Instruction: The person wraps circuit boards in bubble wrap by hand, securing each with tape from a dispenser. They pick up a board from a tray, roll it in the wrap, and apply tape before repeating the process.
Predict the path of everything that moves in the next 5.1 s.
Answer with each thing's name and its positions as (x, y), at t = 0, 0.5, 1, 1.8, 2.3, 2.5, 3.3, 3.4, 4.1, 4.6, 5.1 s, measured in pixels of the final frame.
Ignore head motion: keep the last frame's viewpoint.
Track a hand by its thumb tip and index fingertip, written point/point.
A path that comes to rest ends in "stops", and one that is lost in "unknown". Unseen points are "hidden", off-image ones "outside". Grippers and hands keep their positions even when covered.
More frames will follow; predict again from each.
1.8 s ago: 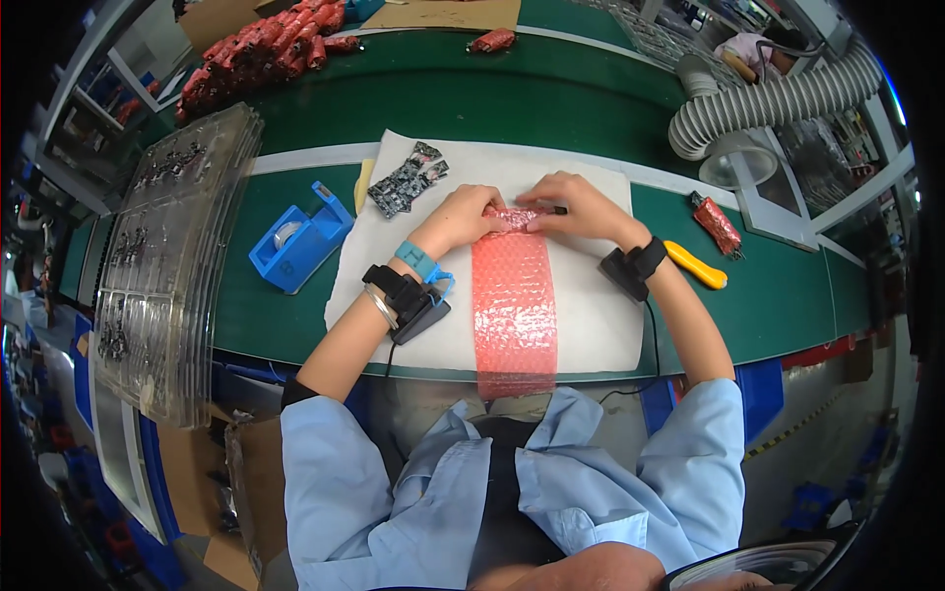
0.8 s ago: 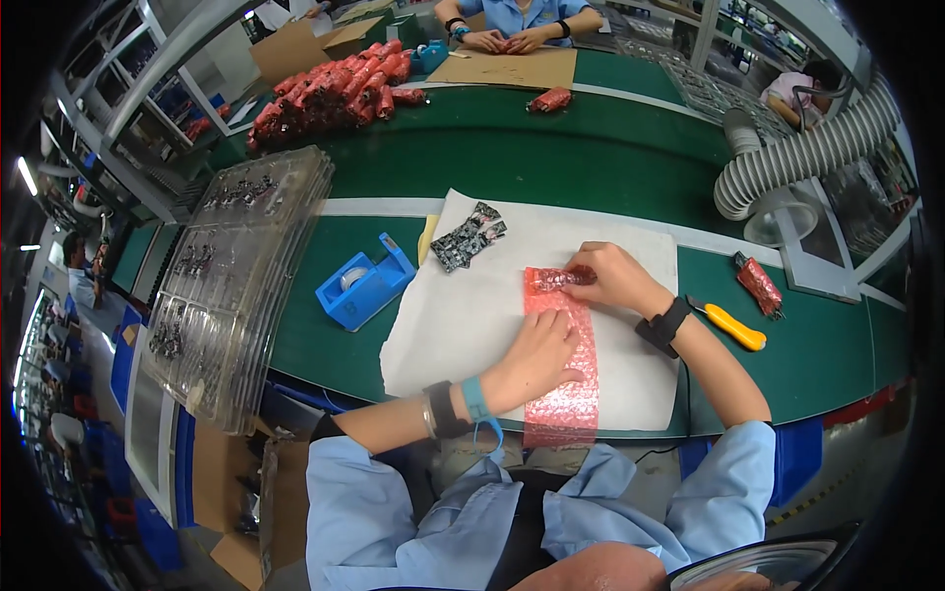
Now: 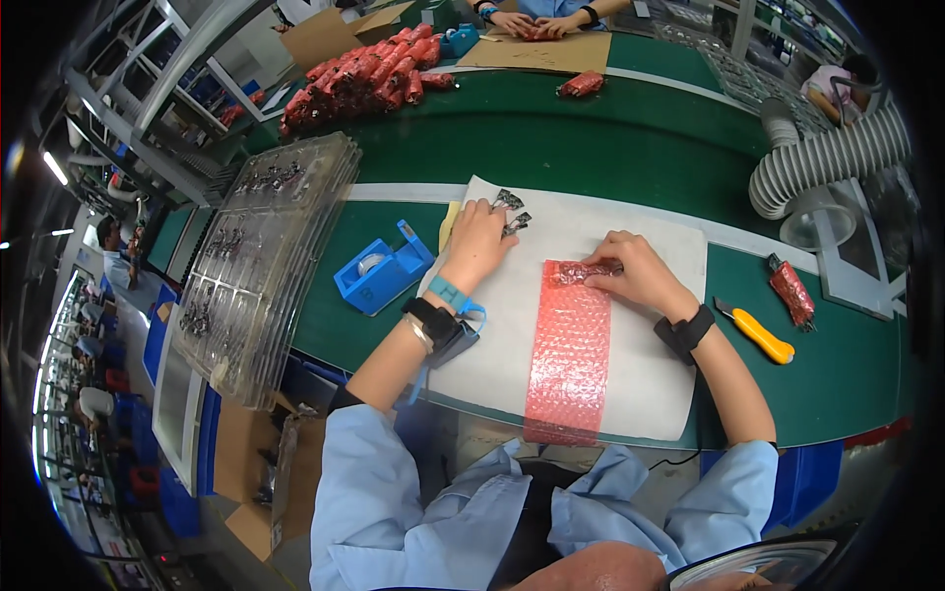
black circuit board with wire: (499, 222) (543, 219) (556, 262) (567, 252) (582, 269) (586, 272) (573, 272) (573, 272) (573, 275) (579, 278) (583, 265)
left hand: (512, 233)/(501, 216) (532, 214)/(529, 209) (533, 255)/(527, 238) (533, 261)/(532, 258) (546, 284)/(544, 281) (554, 289)/(557, 281) (564, 285)/(568, 249) (562, 287)/(563, 246) (567, 281)/(564, 263) (568, 284)/(567, 266) (574, 272)/(570, 251)
right hand: (594, 283)/(590, 265) (590, 282)/(587, 265) (591, 282)/(593, 266) (591, 283)/(600, 256) (596, 287)/(597, 261) (597, 286)/(600, 265) (598, 286)/(596, 267) (598, 287)/(596, 268) (596, 287)/(593, 269) (596, 289)/(601, 272) (602, 273)/(606, 255)

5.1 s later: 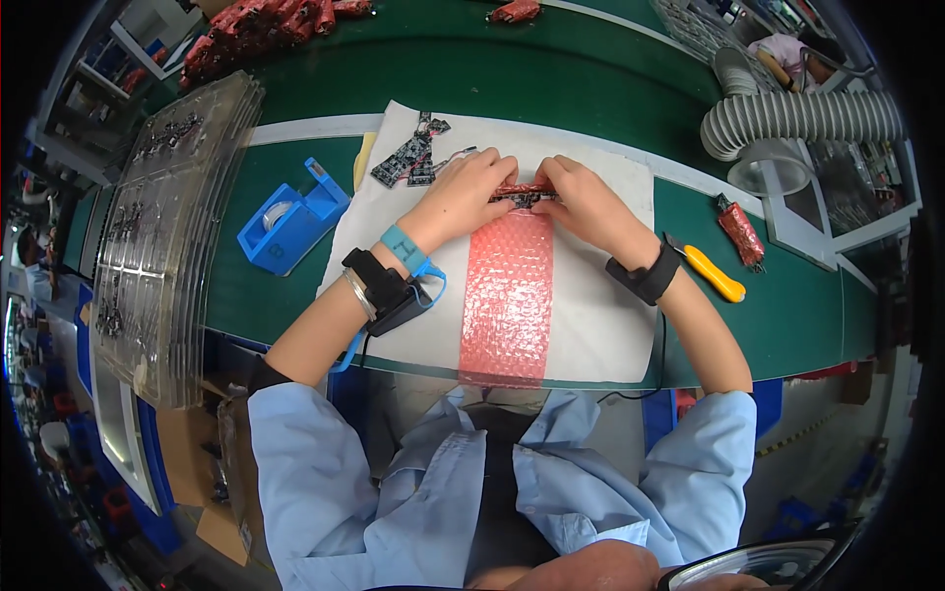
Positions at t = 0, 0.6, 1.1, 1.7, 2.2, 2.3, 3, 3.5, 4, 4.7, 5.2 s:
black circuit board with wire: (521, 198) (509, 212) (508, 196) (507, 185) (501, 182) (501, 182) (502, 177) (499, 177) (495, 185) (507, 184) (514, 189)
left hand: (509, 205)/(504, 182) (476, 223)/(490, 189) (484, 208)/(490, 180) (482, 194)/(489, 170) (529, 322)/(533, 260) (536, 320)/(540, 255) (548, 308)/(538, 239) (566, 308)/(551, 233) (526, 274)/(499, 207) (499, 185)/(495, 168) (499, 194)/(493, 173)
right hand: (541, 205)/(546, 186) (543, 215)/(548, 196) (539, 200)/(543, 184) (534, 206)/(528, 176) (530, 205)/(533, 186) (529, 204)/(538, 190) (529, 198)/(534, 177) (527, 201)/(529, 181) (527, 206)/(516, 178) (524, 204)/(516, 178) (535, 196)/(530, 182)

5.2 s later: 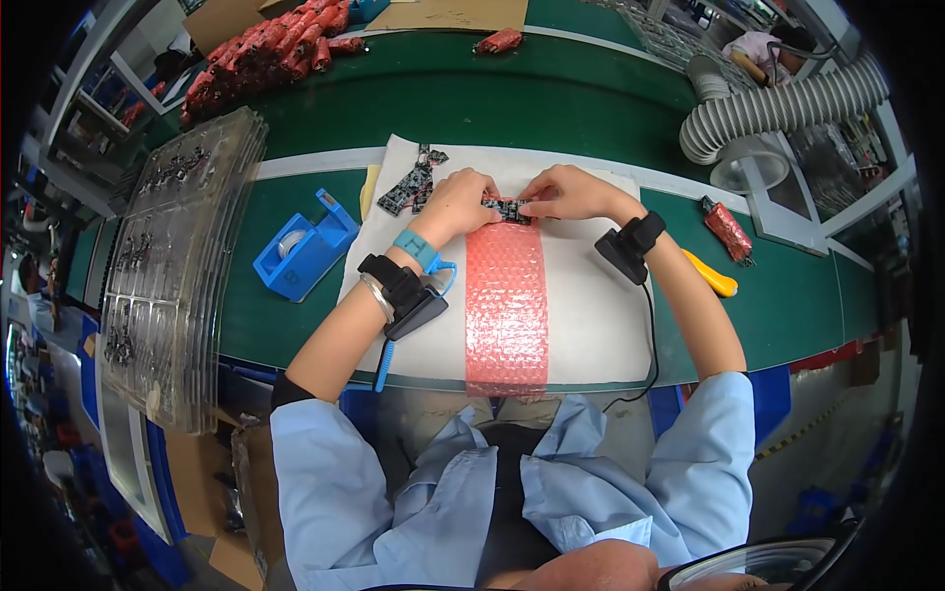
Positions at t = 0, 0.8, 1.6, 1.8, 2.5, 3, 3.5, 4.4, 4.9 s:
black circuit board with wire: (509, 211) (507, 212) (499, 228) (504, 239) hidden hidden hidden hidden hidden
black circuit board with wire: (406, 188) (406, 188) (406, 188) (406, 188) (406, 188) (406, 188) (406, 188) (412, 163) (537, 205)
left hand: (496, 217)/(490, 198) (498, 224)/(493, 202) (496, 227)/(493, 219) (495, 245)/(490, 234) (495, 229)/(494, 226) (492, 244)/(487, 233) (497, 233)/(492, 219) (508, 235)/(500, 219) (499, 227)/(494, 223)
right hand: (529, 216)/(525, 204) (526, 212)/(521, 201) (521, 230)/(521, 218) (521, 242)/(523, 230) (522, 250)/(524, 233) (521, 250)/(524, 233) (530, 226)/(530, 209) (443, 169)/(425, 153) (560, 219)/(552, 193)

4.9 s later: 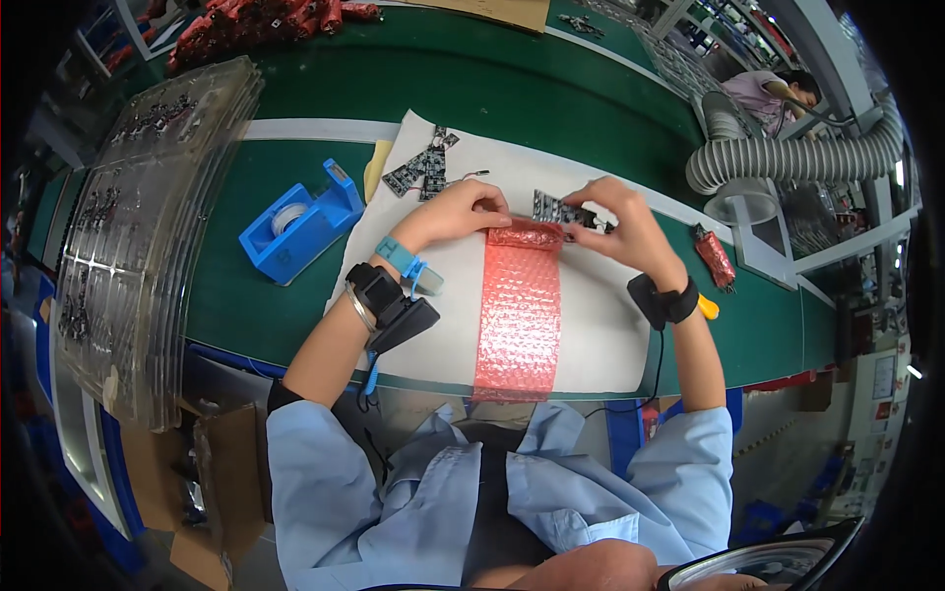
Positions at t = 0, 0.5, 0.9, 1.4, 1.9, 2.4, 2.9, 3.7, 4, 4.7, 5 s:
black circuit board with wire: (561, 211) (527, 230) (526, 232) (524, 236) (528, 250) hidden hidden hidden hidden hidden hidden
left hand: (507, 226)/(500, 220) (505, 217)/(497, 216) (512, 228)/(498, 218) (510, 234)/(501, 217) (508, 255)/(507, 227) (505, 274)/(520, 245) (511, 286)/(513, 257) (522, 397)/(525, 329) (527, 399)/(529, 330) (564, 377)/(548, 307) (559, 370)/(535, 289)
right hand: (576, 228)/(572, 201) (544, 245)/(535, 223) (559, 244)/(555, 216) (547, 238)/(540, 220) (548, 254)/(550, 236) (544, 274)/(546, 256) (542, 281)/(542, 260) (539, 279)/(543, 259) stops

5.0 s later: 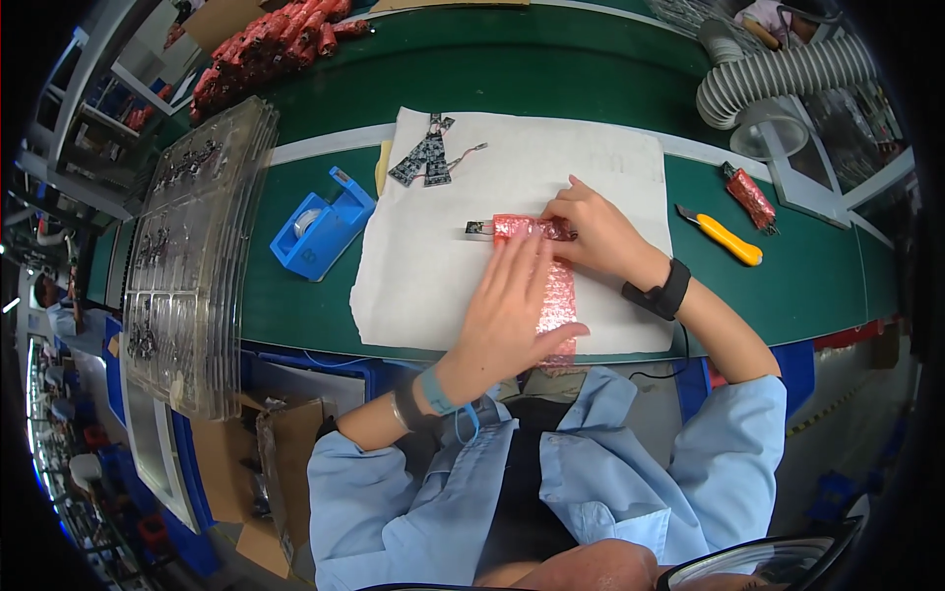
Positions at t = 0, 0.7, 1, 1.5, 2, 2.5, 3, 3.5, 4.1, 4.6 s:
black circuit board with wire: (436, 160) (436, 160) (436, 160) (432, 135) (487, 182) (510, 238) (515, 231) (502, 240) (502, 251) (544, 224)
left hand: (579, 334)/(543, 254) (539, 300)/(527, 247) (436, 150)/(420, 148) (436, 158)/(413, 155) (492, 174)/(484, 161) (504, 236)/(483, 203) (517, 235)/(480, 186) (496, 242)/(475, 184) (490, 255)/(494, 232) (537, 235)/(526, 227)
right hand: (546, 244)/(550, 223) (553, 247)/(540, 225) (550, 244)/(539, 223) (547, 244)/(536, 223) (546, 242)/(537, 223) (551, 240)/(532, 182) (557, 232)/(529, 198) (553, 235)/(527, 218) (551, 237)/(542, 219) (546, 238)/(544, 200)

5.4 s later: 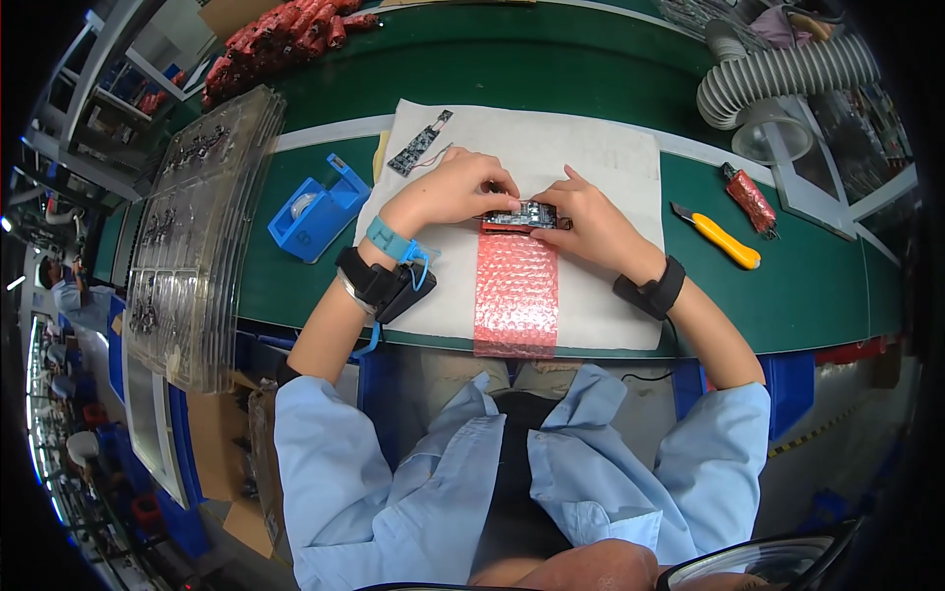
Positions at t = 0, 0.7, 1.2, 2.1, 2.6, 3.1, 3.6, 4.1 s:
black circuit board with wire: (523, 216) (447, 142) (522, 182) (506, 184) (501, 180) (516, 183) (523, 198) (531, 200)
left hand: (513, 208)/(510, 197) (437, 164)/(433, 148) (521, 203)/(521, 203) (503, 202)/(504, 203) (500, 195)/(499, 195) (509, 201)/(511, 199) (500, 173)/(519, 196) (490, 165)/(516, 193)
right hand: (543, 234)/(537, 210) (541, 234)/(539, 187) (546, 248)/(544, 195) (587, 235)/(579, 219) (581, 241)/(576, 220) (565, 211)/(549, 161) (553, 205)/(539, 173) (565, 202)/(546, 174)

